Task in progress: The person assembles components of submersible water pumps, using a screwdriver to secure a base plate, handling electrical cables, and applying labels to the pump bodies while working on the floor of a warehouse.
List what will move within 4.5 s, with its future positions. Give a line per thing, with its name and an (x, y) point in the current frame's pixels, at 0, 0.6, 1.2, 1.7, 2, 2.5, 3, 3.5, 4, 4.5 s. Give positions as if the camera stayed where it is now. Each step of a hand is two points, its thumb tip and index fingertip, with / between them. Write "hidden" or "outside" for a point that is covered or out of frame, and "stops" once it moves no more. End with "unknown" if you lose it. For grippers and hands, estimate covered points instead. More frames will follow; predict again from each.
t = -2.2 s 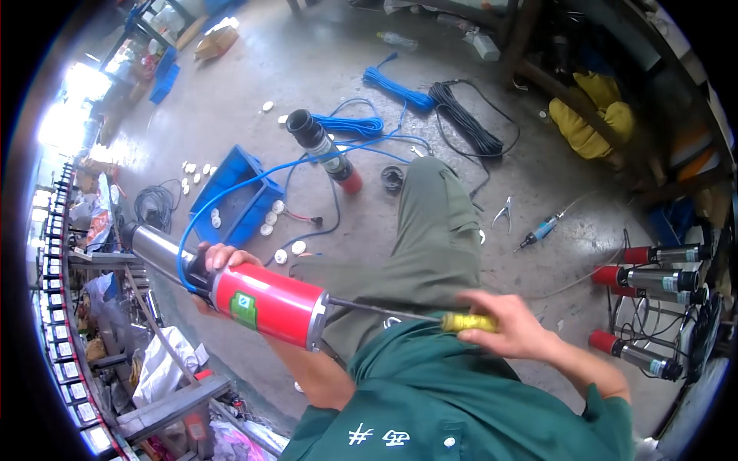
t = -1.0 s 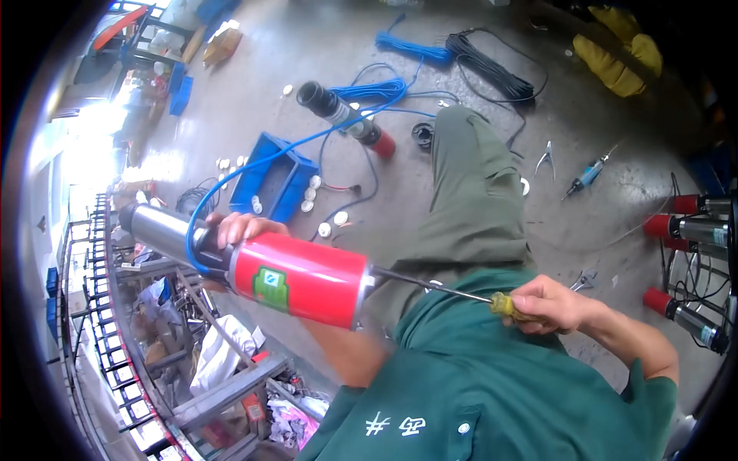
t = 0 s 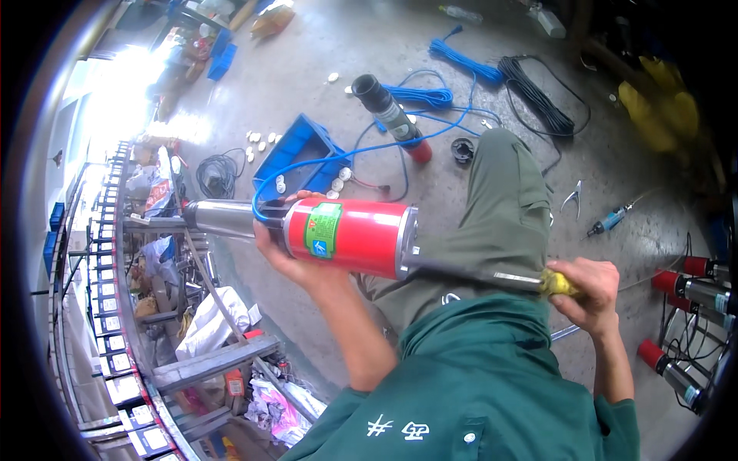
red and steel submersible pump: (294, 228) (286, 230) (276, 237) (258, 251) (255, 255) (260, 248) (254, 238) (267, 237) (269, 240) (263, 250)
yellow-handled screwdriver: (513, 277) (506, 278) (505, 256) (477, 335) (494, 308) (496, 314) (470, 348) (492, 278) (491, 285) (504, 263)
green sticker label: (323, 229) (313, 232) (318, 241) (295, 279) (284, 275) (282, 266) (282, 264) (272, 246) (260, 249) (263, 263)
left hand: (254, 225)/(285, 201) (242, 232)/(271, 202) (237, 246)/(257, 209) (218, 286)/(230, 206) (207, 295)/(217, 216) (207, 287)/(217, 210) (206, 257)/(221, 186) (219, 265)/(236, 206) (222, 260)/(244, 208) (210, 283)/(221, 222)
right hand: (547, 298)/(550, 263) (539, 299)/(540, 268) (535, 269)/(546, 235) (516, 336)/(514, 357) (530, 318)/(542, 300) (528, 331)/(544, 306) (513, 352)/(524, 379) (527, 310)/(534, 289) (536, 312)/(547, 284) (539, 285)/(560, 257)

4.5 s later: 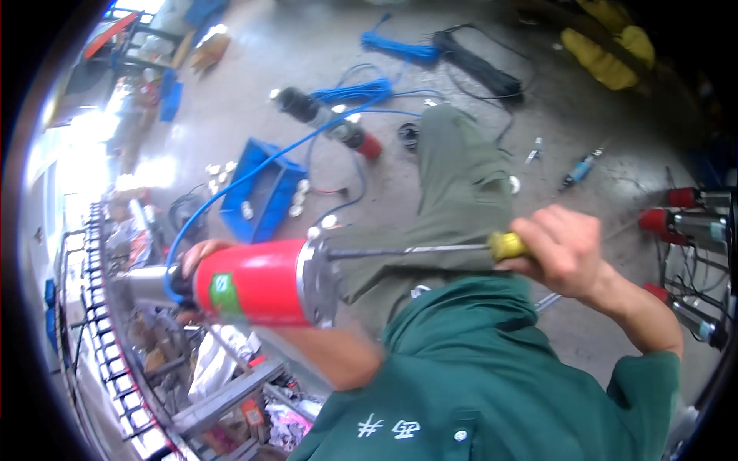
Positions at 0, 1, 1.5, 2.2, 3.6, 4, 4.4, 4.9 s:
red and steel submersible pump: (219, 285) (216, 203) (339, 151) (372, 189) (363, 176) stops
yellow-handled screwdriver: (455, 248) (570, 189) (547, 191) stops
coiled blue cable with plug: (400, 48) (400, 48) (400, 48) (410, 44) (419, 212) (377, 241) (376, 242) (382, 235)
blue power cord with red leads: (361, 196) (361, 196) (361, 196) (361, 196) (315, 251) (316, 254) (317, 265) (320, 261)
green sticker label: (225, 296) (311, 198) hidden hidden hidden hidden hidden hidden
left hand: (182, 325)/(180, 266) (226, 217)/(221, 172) (380, 186)/(363, 182) (399, 190)/(372, 187) (400, 253)/(413, 254) (393, 255)/(407, 253) (366, 264)/(384, 270) (388, 264)/(406, 274)
right hand: (499, 264)/(516, 229) (574, 215)/(581, 217) (502, 145)/(507, 132) (440, 49)/(445, 34) (500, 153)/(504, 154) (418, 253)/(416, 244) (393, 268)/(391, 266) (397, 269)/(394, 263)

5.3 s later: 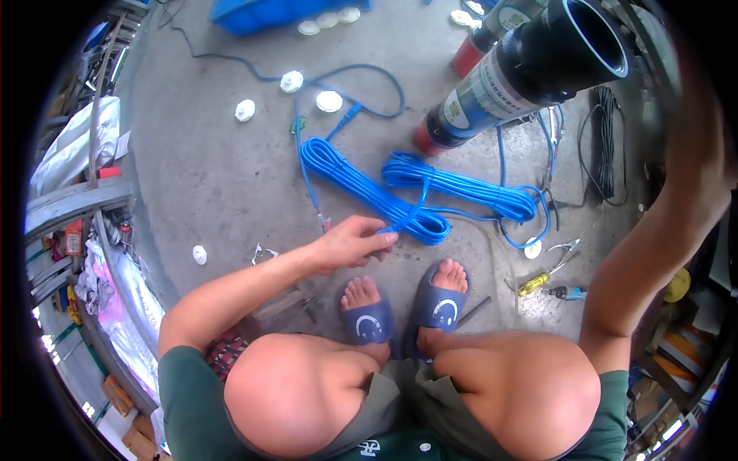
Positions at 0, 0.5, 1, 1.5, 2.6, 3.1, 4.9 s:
red and steel submersible pump: (507, 83) (486, 89) (487, 95) (493, 95) (472, 58) (484, 50) (574, 50)
coiled blue cable with plug: (459, 188) (427, 188) (457, 199) (474, 201) (453, 182) (457, 182) (617, 113)
blue power cord with red leads: (297, 121) (289, 131) (303, 128) (306, 125) (280, 117) (284, 114) (263, 30)
left hand: (397, 237)/(389, 249) (384, 240)/(376, 248) (390, 256)/(385, 265) (397, 255)/(396, 259) (394, 228)/(396, 246) (393, 226)/(393, 241) (429, 14)/(419, 6)
right hand: (660, 89)/(666, 80) outside/(501, 3) outside outside/(525, 12) outside outside outside

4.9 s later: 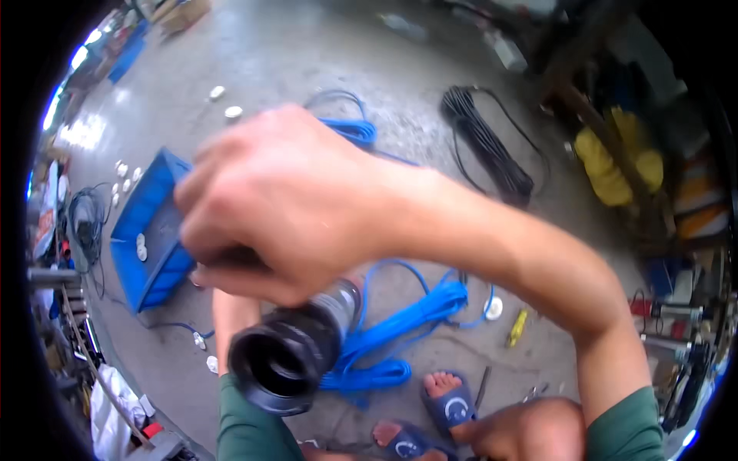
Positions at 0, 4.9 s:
coiled blue cable with plug: (363, 376) (339, 376)
blue power cord with red leads: (173, 326) (230, 357)
left hand: (266, 175)/(255, 171) (295, 376)/(307, 375)
right hand: (229, 268)/(235, 247) (179, 125)/(187, 111)

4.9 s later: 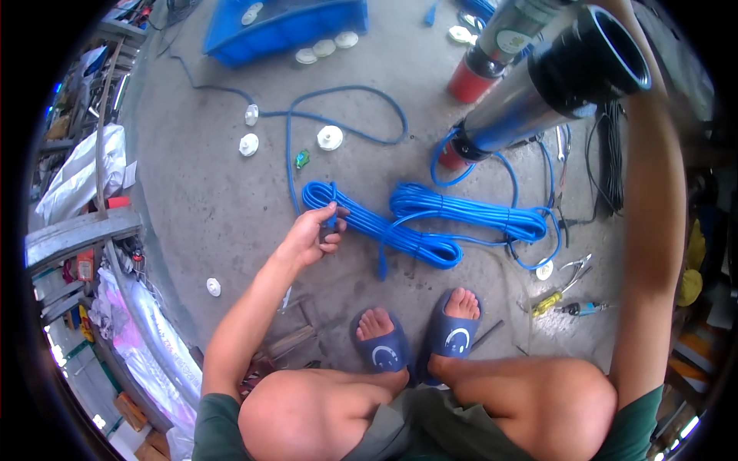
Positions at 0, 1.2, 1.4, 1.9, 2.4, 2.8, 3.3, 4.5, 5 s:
red and steel submersible pump: (528, 101) (528, 101) (528, 101) (528, 101) (547, 143) (559, 140) hidden (544, 121) (520, 117)
red and steel submersible pump: (507, 40) (525, 26) (515, 18) stops
blue power cord with red leads: (289, 133) (284, 132) (285, 126) (268, 132) stops
green sticker label: hidden hidden hidden hidden (470, 166) (467, 164) hidden hidden (274, 172)
left hand: (332, 202)/(343, 211) (333, 196)/(344, 209) (334, 206)/(341, 226) (404, 147)/(424, 126) (457, 146)/(462, 139) (455, 164)/(460, 149) (466, 149)/(463, 147) (441, 173)/(446, 170) (267, 185)/(267, 178)

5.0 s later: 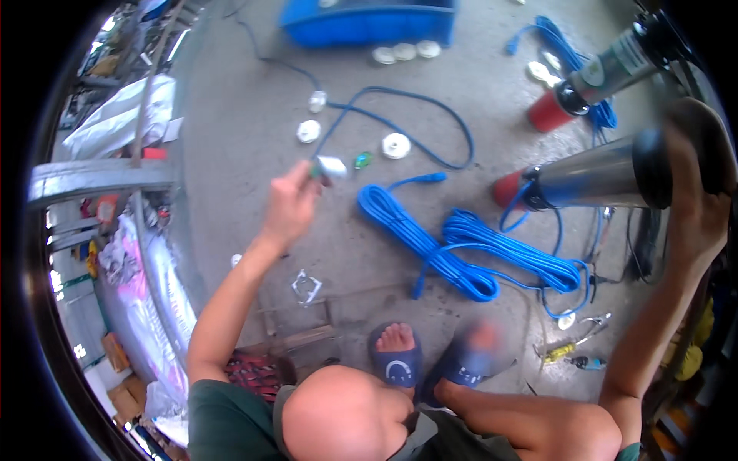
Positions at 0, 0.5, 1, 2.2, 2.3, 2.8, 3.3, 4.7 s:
red and steel submersible pump: (590, 177) (575, 181) (562, 196) stops
blue power cord with red leads: (340, 118) (324, 130) (265, 46) hidden hidden outside outside outside
green sticker label: (329, 168) (266, 125) (266, 125) hidden hidden hidden hidden hidden
left hand: (321, 181)/(323, 175) (279, 235)/(271, 219) unknown
right hand: (670, 129)/(679, 105) (647, 143)/(663, 111) unknown

